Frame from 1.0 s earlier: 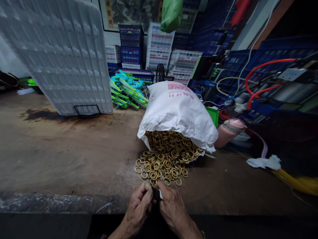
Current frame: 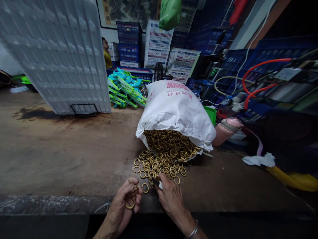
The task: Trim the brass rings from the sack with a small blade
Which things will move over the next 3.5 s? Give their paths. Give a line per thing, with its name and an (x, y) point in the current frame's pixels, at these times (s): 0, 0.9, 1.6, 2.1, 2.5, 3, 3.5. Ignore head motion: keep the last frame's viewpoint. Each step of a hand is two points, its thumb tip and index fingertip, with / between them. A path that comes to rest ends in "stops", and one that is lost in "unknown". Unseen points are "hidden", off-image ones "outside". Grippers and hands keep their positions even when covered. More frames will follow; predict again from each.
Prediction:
small blade with white-wrapped handle: (158, 184) (174, 185) (170, 182) (167, 183) (161, 192) (172, 184) (181, 179)
brass ring: (145, 188) (162, 185) (158, 184) (158, 188) (157, 191) (157, 192) (145, 204)
left hand: (135, 183)/(138, 184) (159, 183)/(158, 186) (157, 184)/(157, 192) (158, 186)/(157, 196) (156, 187)/(153, 192) (155, 191)/(154, 200) (152, 187)/(153, 184)
right hand: (160, 186)/(157, 180) (166, 180)/(163, 180) (160, 179)/(160, 191) (157, 181)/(159, 191) (162, 194)/(156, 195) (173, 184)/(167, 181) (181, 180)/(179, 177)

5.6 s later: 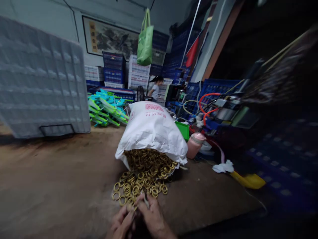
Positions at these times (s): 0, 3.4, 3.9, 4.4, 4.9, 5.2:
small blade with white-wrapped handle: (146, 200) (144, 193) (143, 194) (141, 190) stops
brass ring: hidden (133, 192) (130, 193) (129, 192) (129, 198) (130, 196)
left hand: (135, 208)/(133, 219) (133, 192)/(130, 197) (128, 187)/(125, 195) (125, 192)/(125, 198) (127, 196)/(127, 201) (130, 197)/(129, 205)
right hand: (137, 199)/(136, 206) (136, 196)/(134, 198) (135, 191)/(135, 199) (131, 191)/(131, 196) (131, 191)/(133, 201) (131, 192)/(133, 200)

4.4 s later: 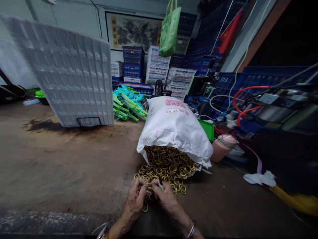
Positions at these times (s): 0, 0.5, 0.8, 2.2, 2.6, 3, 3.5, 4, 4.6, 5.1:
small blade with white-wrapped handle: (161, 185) (161, 186) (161, 187) (155, 193) (162, 183) (160, 186) (158, 192) (159, 189) stops
brass ring: (149, 185) (150, 190) (151, 188) (150, 193) (151, 190) (150, 193) (148, 193) stops
left hand: (147, 184)/(146, 189) (148, 188)/(148, 192) (151, 190)/(150, 196) (150, 192)/(148, 199) (148, 189)/(147, 194) (148, 190)/(145, 197) (147, 189)/(144, 189) (145, 189)/(144, 191) (146, 189)/(148, 192) (144, 190)/(147, 189)
right hand: (151, 183)/(151, 189) (152, 184)/(153, 193) (152, 185)/(153, 192) (160, 198)/(153, 194) (153, 181)/(155, 192) (151, 183)/(153, 193) (150, 188)/(154, 198) (150, 186)/(150, 195) (149, 188)/(153, 194) (149, 188)/(151, 193)

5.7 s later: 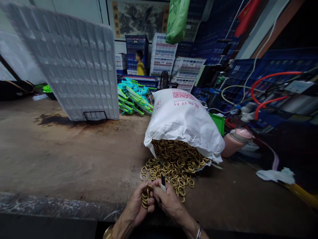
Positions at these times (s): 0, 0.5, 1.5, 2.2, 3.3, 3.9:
small blade with white-wrapped handle: (163, 185) (162, 198) (159, 200) (161, 195) (155, 205) (152, 206)
bunch of brass rings: (145, 199) (117, 188) hidden hidden hidden hidden
brass ring: hidden (153, 198) (151, 197) (152, 199) (150, 197) (146, 202)
left hand: (149, 181)/(154, 185) (118, 175)/(117, 183) (152, 197)/(149, 204) (153, 199)/(152, 205) (153, 199)/(150, 204) (147, 200)/(145, 208)
right hand: (152, 184)/(151, 189) (157, 198)/(154, 197) (151, 195)/(152, 200) (153, 195)/(154, 201) (161, 212)/(152, 205) (160, 214)/(152, 201)

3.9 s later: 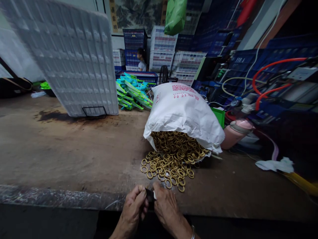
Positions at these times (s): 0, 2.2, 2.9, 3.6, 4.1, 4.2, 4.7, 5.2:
small blade with white-wrapped handle: (153, 195) (152, 179) (162, 178) (159, 187) (158, 182) (159, 181) (142, 171) (147, 174)
bunch of brass rings: hidden hidden (140, 191) hidden hidden hidden (127, 203) hidden
brass ring: hidden hidden (152, 184) (151, 185) (150, 191) (151, 194) hidden hidden
right hand: (160, 202)/(152, 191) (157, 184)/(152, 177) (153, 179)/(156, 184) (157, 186)/(154, 188) (163, 189)/(156, 184) (164, 187)/(157, 181) (148, 175)/(146, 166) (152, 181)/(145, 172)

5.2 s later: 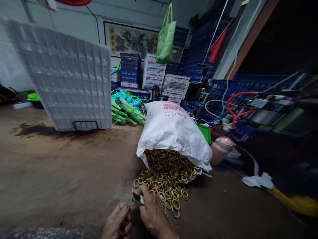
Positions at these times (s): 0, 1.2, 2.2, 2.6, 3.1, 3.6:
small blade with white-wrapped handle: (140, 199) (150, 209) (141, 193) (133, 185) (145, 196) (153, 207)
bunch of brass rings: hidden hidden outside (120, 232) (126, 225) hidden
brass ring: (134, 200) (143, 210) (136, 217) hidden hidden hidden
brass ring: hidden (137, 183) (137, 183) (137, 190) (138, 199) (142, 204)
left hand: (128, 204)/(129, 215) (141, 207)/(140, 218) (135, 212)/(135, 226) (128, 213)/(129, 211) (132, 202)/(132, 206) (139, 201)/(139, 202)
right hand: (145, 206)/(138, 196) (150, 211)/(145, 211) (149, 198)/(142, 190) (139, 185)/(136, 181) (143, 198)/(140, 198) (144, 205)/(146, 210)

